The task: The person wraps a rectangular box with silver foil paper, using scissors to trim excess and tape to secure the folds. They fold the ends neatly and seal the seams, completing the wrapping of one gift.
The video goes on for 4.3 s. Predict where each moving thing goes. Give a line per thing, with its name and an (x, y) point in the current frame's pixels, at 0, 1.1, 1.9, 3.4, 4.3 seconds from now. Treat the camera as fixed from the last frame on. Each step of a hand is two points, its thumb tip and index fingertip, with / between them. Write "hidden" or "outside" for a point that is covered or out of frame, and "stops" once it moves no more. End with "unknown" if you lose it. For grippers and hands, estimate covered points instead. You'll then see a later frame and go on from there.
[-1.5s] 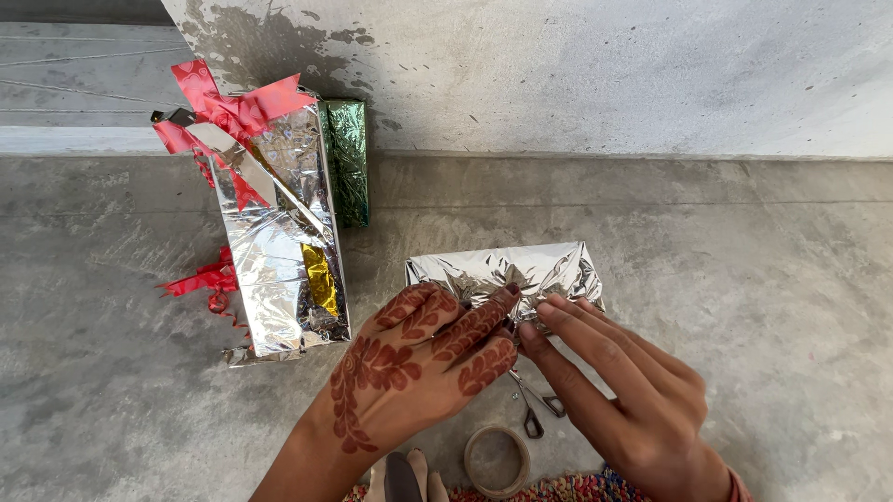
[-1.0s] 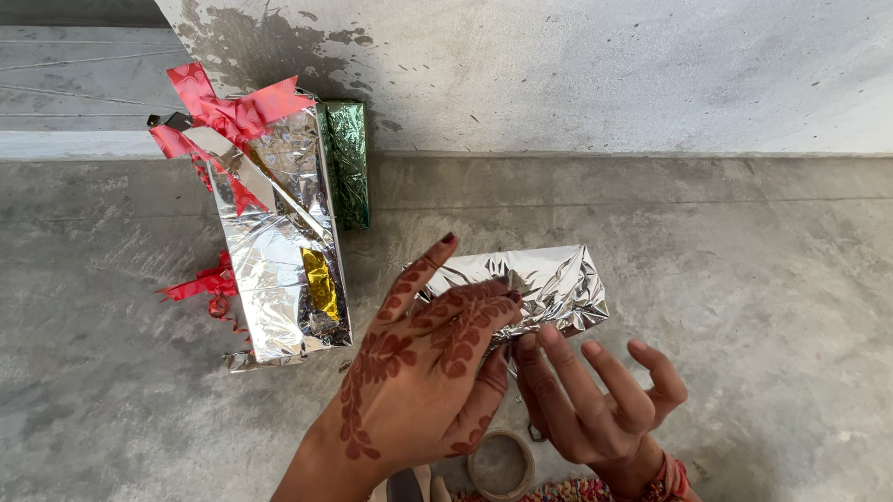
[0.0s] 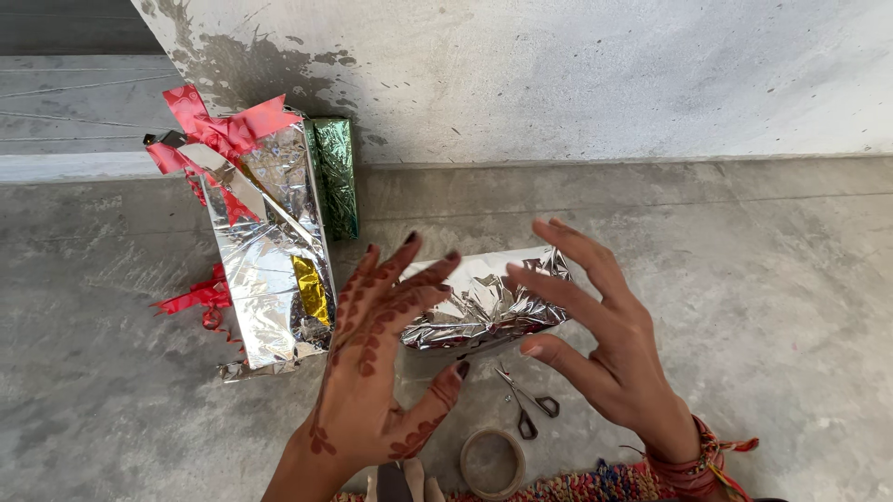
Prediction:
box partly wrapped in red-lined silver foil: (481, 304) (493, 315) (596, 221) (649, 267) (643, 254)
left hand: (454, 365)/(444, 274) (354, 278)/(404, 278) (548, 268)/(536, 246) (612, 191)/(618, 177) (577, 169)/(629, 158)
right hand: (514, 350)/(512, 274) (622, 300)/(599, 296) (532, 340)/(503, 354) (731, 197)/(725, 170) (715, 283)/(734, 239)

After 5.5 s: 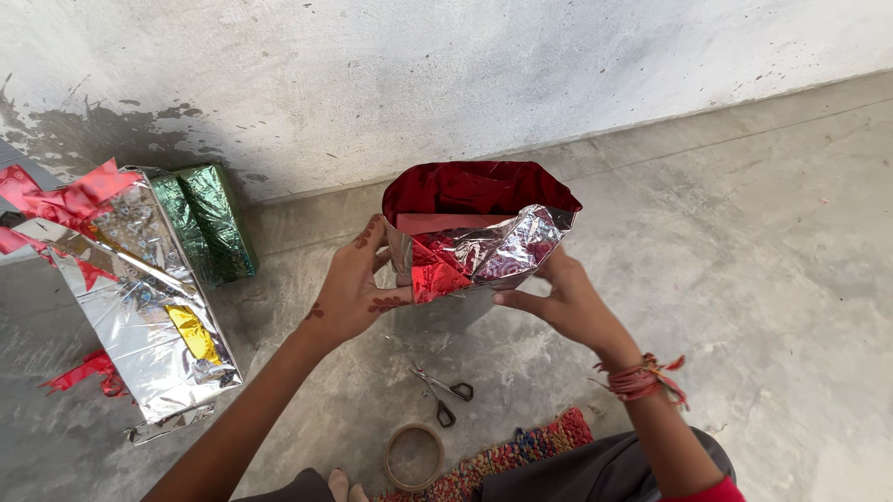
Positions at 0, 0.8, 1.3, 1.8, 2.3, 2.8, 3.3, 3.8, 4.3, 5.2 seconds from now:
box partly wrapped in red-lined silver foil: (472, 247) (445, 229) (445, 228) (441, 223) (448, 239) (451, 249) (456, 253) (456, 250) (450, 249) (450, 241)
left hand: (430, 295)/(405, 227) (415, 260)/(381, 211) (416, 236)/(397, 192) (434, 209)/(378, 188) (439, 238)/(354, 175) (441, 314)/(340, 191) (432, 301)/(393, 234) (432, 263)/(402, 235) (423, 247)/(403, 231) (410, 225)/(397, 211)
right hand: (491, 305)/(497, 237) (472, 272)/(481, 220) (475, 243)/(484, 202) (462, 244)/(477, 188) (468, 257)/(499, 201) (463, 298)/(506, 199) (463, 290)/(471, 250) (446, 280)/(468, 233) (441, 252)/(460, 220) (452, 231)/(472, 213)

